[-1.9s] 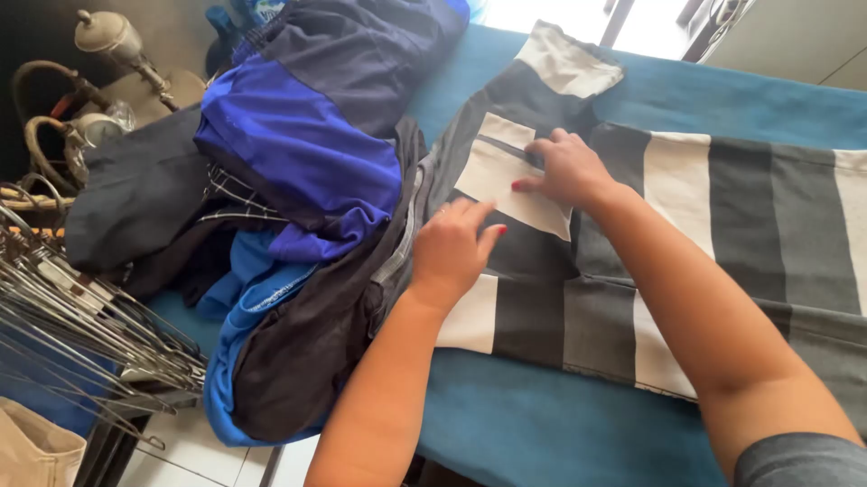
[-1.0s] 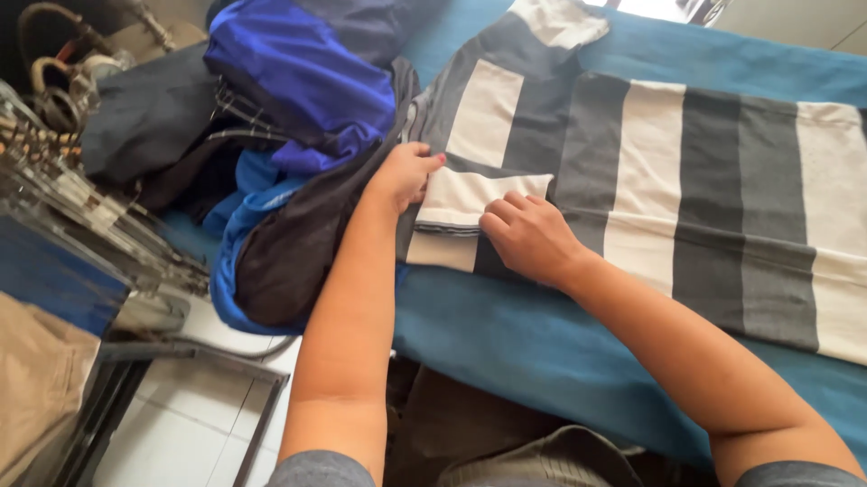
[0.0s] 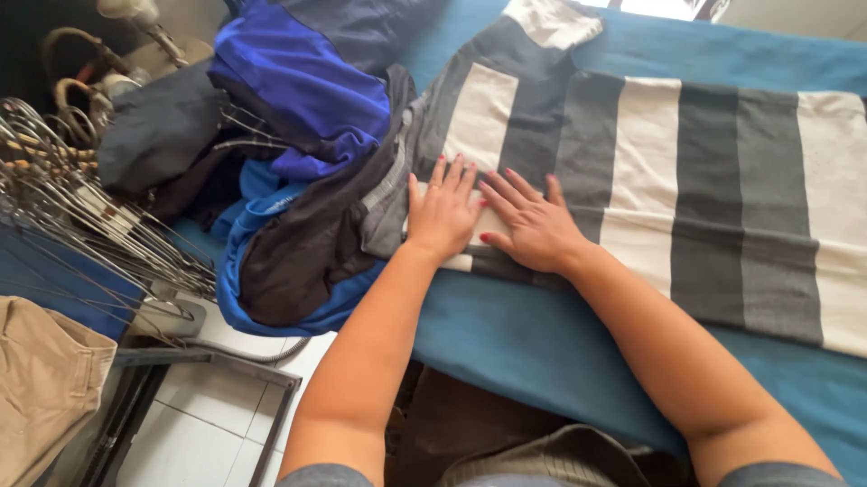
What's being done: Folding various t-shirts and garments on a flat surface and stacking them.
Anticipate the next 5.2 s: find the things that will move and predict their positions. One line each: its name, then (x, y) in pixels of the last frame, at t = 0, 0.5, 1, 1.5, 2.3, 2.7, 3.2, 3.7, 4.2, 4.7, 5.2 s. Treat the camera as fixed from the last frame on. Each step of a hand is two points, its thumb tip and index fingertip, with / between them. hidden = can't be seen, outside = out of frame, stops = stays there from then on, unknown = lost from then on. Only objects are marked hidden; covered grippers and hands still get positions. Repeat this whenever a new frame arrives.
black, grey and white striped t-shirt: (639, 187) (645, 184) (645, 183) (643, 195) (629, 203) (636, 209) (631, 212) (612, 217) (623, 227) (616, 229) (617, 222)
left hand: (480, 201)/(474, 169) (426, 153)/(426, 155) (481, 184)/(487, 177) (463, 218)/(446, 182) (465, 139)/(461, 119) (559, 121)/(565, 99) (557, 92)/(563, 48) (569, 107)/(581, 81) (492, 46)/(481, 38) (498, 33)/(484, 33) (500, 44)/(495, 27)
right hand: (485, 234)/(481, 186) (523, 185)/(536, 178) (537, 185)/(542, 157) (699, 262)/(712, 220) (661, 226)/(655, 197) (688, 174)/(692, 137) (740, 120)/(754, 96) (790, 126)/(810, 106) (588, 66)/(600, 64) (581, 62)/(619, 40) (553, 73)/(562, 52)

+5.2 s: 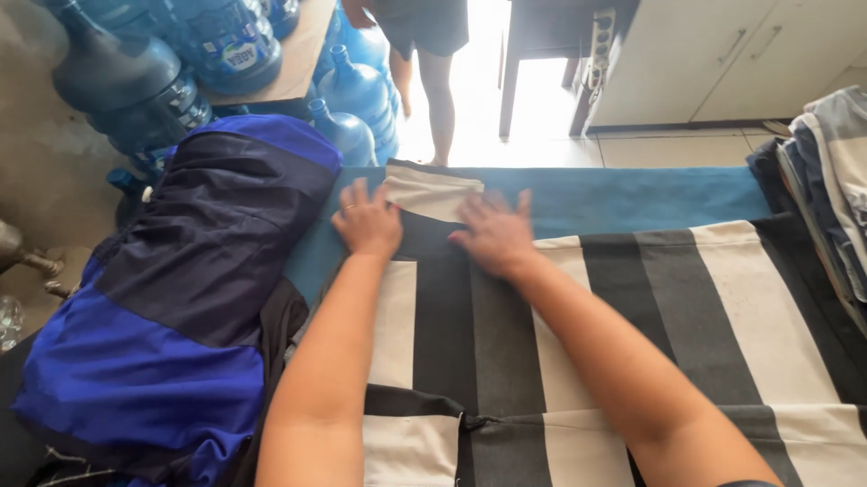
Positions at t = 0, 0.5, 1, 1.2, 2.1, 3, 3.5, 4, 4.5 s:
black, grey and white striped t-shirt: (562, 372) (559, 367) (568, 385) (573, 432) (565, 404) (563, 407) (563, 415) (530, 375) (536, 375)
left hand: (395, 208)/(386, 192) (400, 208)/(382, 195) (345, 235)/(348, 187) (329, 413)/(329, 406) (292, 322)/(311, 299) (459, 374)/(479, 365) (621, 349)/(647, 356) (728, 350)/(738, 322) (770, 302)/(762, 267)
right hand: (453, 232)/(457, 207) (676, 256)/(636, 221) (726, 267)/(715, 251) (758, 330)/(750, 331) (806, 333)/(810, 343) (822, 401)/(813, 391) (809, 378)/(843, 374) (799, 393)/(825, 366) (814, 382)/(825, 356)

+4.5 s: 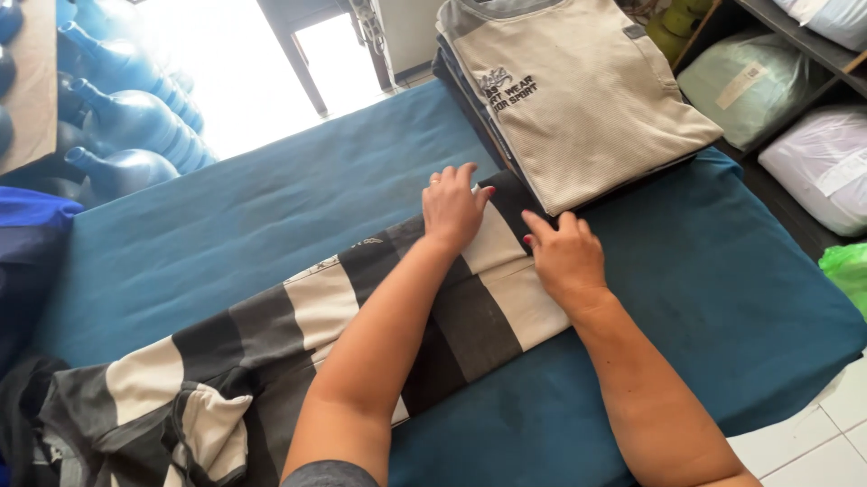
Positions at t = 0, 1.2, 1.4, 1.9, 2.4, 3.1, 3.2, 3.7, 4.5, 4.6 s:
black, grey and white striped t-shirt: (332, 331) (363, 349) (364, 348) (364, 336) (383, 318) (356, 340) (352, 337) (360, 339) (369, 332) (365, 324)
left hand: (490, 190)/(473, 166) (416, 301)/(397, 257) (418, 300)/(395, 256) (195, 346)/(216, 331) (133, 320)/(141, 325) (121, 332)/(113, 323) (170, 354)/(163, 333) (180, 359)/(159, 325) (186, 367)/(188, 342) (193, 347)/(190, 331)
right hand: (527, 240)/(528, 217) (432, 265)/(431, 227) (429, 268)/(427, 226) (354, 294)/(338, 267) (318, 263)/(307, 248) (244, 320)/(219, 308) (228, 350)/(205, 335) (249, 325)/(225, 296) (404, 280)/(394, 254) (426, 242)/(427, 221)

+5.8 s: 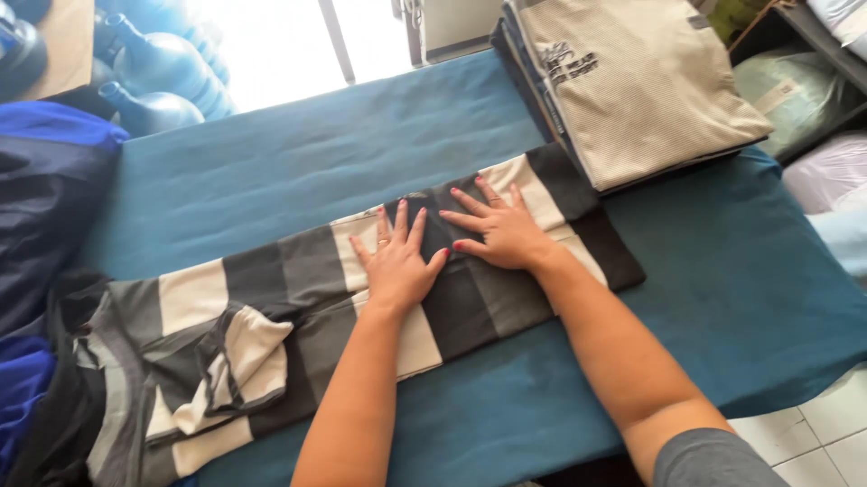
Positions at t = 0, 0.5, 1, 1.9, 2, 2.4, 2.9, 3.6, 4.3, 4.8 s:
black, grey and white striped t-shirt: (383, 291) (384, 292) (390, 289) (384, 290) (382, 296) (392, 287) (397, 274) (396, 277) (384, 280) (384, 290)
left hand: (445, 252)/(423, 213) (448, 255)/(426, 214) (414, 289)/(403, 267) (171, 364)/(175, 369) (139, 338)/(141, 333) (157, 296)/(123, 264) (176, 307)/(172, 292) (174, 313)/(175, 287) (195, 290)/(142, 271) (179, 308)/(136, 278)
right hand: (454, 245)/(445, 216) (503, 198)/(517, 164) (474, 237)/(477, 193) (279, 296)/(274, 281) (276, 271)/(277, 256) (279, 249)/(272, 197) (311, 267)/(274, 241) (304, 285)/(285, 275) (217, 288)/(207, 248) (210, 327)/(209, 260)

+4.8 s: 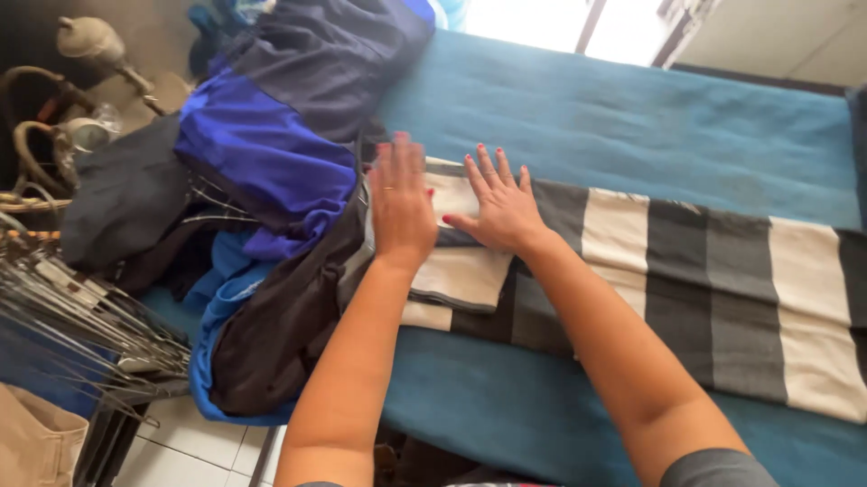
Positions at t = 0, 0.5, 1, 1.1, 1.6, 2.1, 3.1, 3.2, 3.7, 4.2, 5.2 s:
black, grey and white striped t-shirt: (610, 275) (611, 273) (595, 267) (594, 271) (584, 280) (597, 271) (603, 268) (605, 267) (616, 281) (611, 283) (616, 274)
left hand: (427, 188)/(416, 146) (527, 240)/(531, 185) (587, 237)/(590, 196) (574, 251)/(572, 207) (633, 254)/(634, 213) (664, 254)/(659, 212) (555, 356)/(555, 302) (545, 378)/(555, 336) (433, 317)/(440, 306) (392, 293)/(383, 274) (465, 275)/(434, 225)
right hand: (444, 218)/(465, 162) (576, 259)/(595, 204) (615, 244)/(618, 210) (630, 266)/(631, 232) (760, 250)/(766, 230) (751, 238)/(811, 206) (790, 362)/(810, 324) (808, 356)/(834, 343) (521, 345)/(513, 320) (460, 323)/(439, 292) (407, 188)/(401, 156)

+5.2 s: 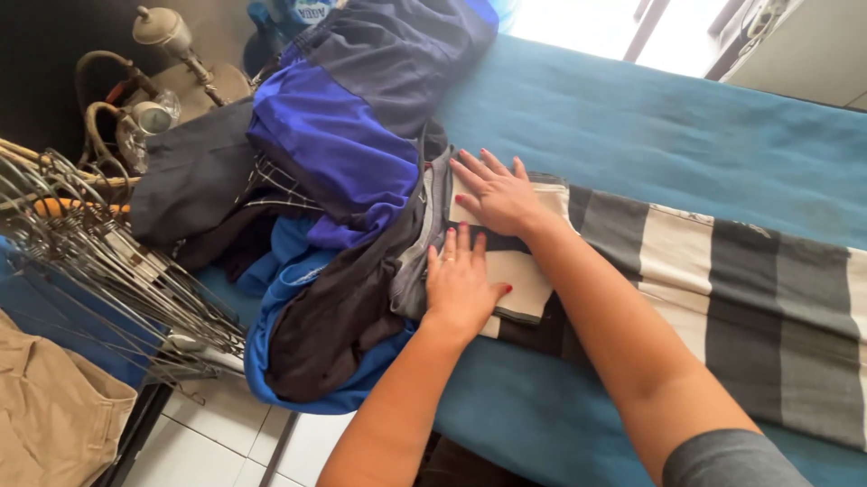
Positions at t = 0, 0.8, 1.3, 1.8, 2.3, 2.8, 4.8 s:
black, grey and white striped t-shirt: (671, 298) (665, 296) (645, 295) (638, 296) (637, 291) (632, 294) outside
left hand: (510, 287)/(481, 236) (579, 276)/(581, 235) (614, 278)/(611, 271) (639, 282)/(641, 281) (696, 314)/(704, 274) (684, 301)/(682, 261) outside
right hand: (457, 197)/(452, 166) (638, 294)/(624, 259) (801, 324)/(810, 317) outside outside outside outside

